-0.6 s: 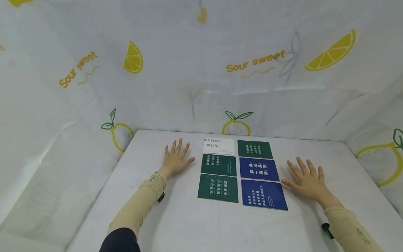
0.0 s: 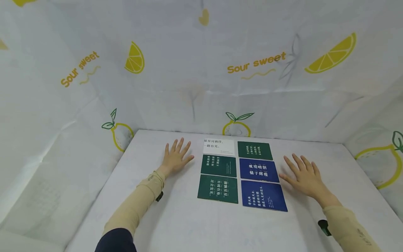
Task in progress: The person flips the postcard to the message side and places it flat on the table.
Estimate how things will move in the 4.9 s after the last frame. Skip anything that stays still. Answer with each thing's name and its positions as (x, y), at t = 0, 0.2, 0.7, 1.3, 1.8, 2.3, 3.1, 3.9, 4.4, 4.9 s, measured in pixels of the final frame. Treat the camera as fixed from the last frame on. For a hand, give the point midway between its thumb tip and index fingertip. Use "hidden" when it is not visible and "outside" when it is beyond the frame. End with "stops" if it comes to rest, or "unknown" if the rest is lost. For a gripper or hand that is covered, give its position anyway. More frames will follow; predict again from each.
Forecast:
white postcard with dark text: (219, 146) (219, 146) (219, 146) (219, 146) (219, 146) (219, 146) (219, 141) (221, 137) (221, 138) (221, 143)
left hand: (196, 150) (197, 148) (201, 145) (206, 143) (212, 143) (210, 142) (208, 137) (210, 133) (211, 138) (212, 145)
right hand: (288, 165) (285, 159) (264, 148) (243, 142) (237, 144) (237, 146) (240, 142) (240, 136) (241, 140) (241, 148)

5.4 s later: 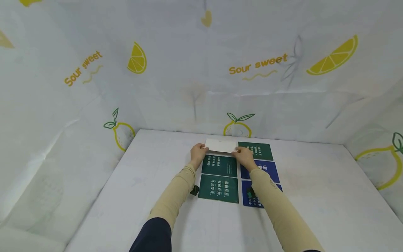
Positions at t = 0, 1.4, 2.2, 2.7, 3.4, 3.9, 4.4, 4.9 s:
left hand: (212, 147) (210, 148) (239, 141) (240, 145) (241, 145) (241, 141) (243, 138) (242, 137)
right hand: (239, 151) (241, 149) (275, 138) (284, 149) (284, 151) (282, 151) (281, 144) (277, 142)

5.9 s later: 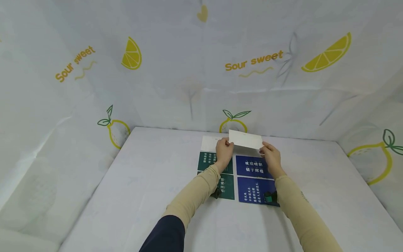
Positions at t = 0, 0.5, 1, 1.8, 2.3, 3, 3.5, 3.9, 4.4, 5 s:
green postcard with four text lines: (246, 140) (248, 143) (251, 147) stops
left hand: (237, 141) (238, 144) (244, 151) (242, 154) (244, 150) (234, 147) (219, 152) (213, 160) (210, 158) (205, 157)
right hand: (269, 145) (271, 148) (274, 152) (273, 153) (273, 153) (257, 147) (241, 154) (236, 161) stops

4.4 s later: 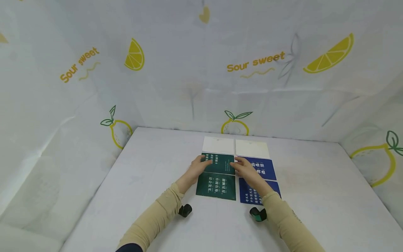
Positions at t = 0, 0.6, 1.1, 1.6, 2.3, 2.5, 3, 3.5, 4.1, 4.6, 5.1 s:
green postcard with small text: (218, 163) (217, 160) (219, 158) (220, 158) (221, 155) (220, 154) (219, 155) (218, 160) stops
left hand: (212, 159) (207, 158) (207, 160) (208, 157) (208, 153) (207, 152) (207, 154) (208, 159) (208, 160) stops
right hand: (238, 161) (241, 161) (242, 160) (243, 157) (245, 156) (245, 157) (243, 156) (237, 162) (235, 167) stops

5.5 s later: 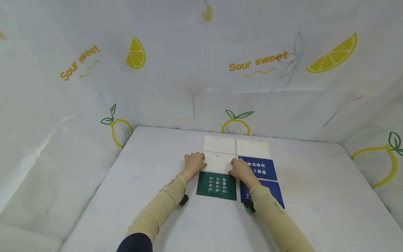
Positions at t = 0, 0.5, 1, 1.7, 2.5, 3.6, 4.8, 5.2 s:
blue postcard with large text: (258, 168) (258, 168) (258, 168) (258, 168) (258, 168) (253, 165) (257, 158) (256, 156)
left hand: (210, 162) (210, 160) (213, 163) (238, 166) (251, 167) (241, 162) (245, 154) (244, 154)
right hand: (235, 169) (237, 167) (247, 169) (274, 167) (279, 169) (277, 171) (279, 163) (279, 160)

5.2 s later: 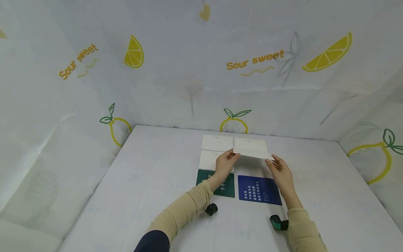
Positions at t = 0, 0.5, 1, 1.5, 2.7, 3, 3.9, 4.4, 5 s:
blue postcard with large text: (254, 153) (254, 157) (254, 162) (254, 164) stops
left hand: (242, 152) (244, 159) (246, 167) (245, 171) (244, 171) (240, 168) (226, 175) (215, 178) (207, 175)
right hand: (276, 158) (277, 160) (277, 167) (275, 171) (275, 173) (276, 172) (249, 180) (239, 188) (238, 185)

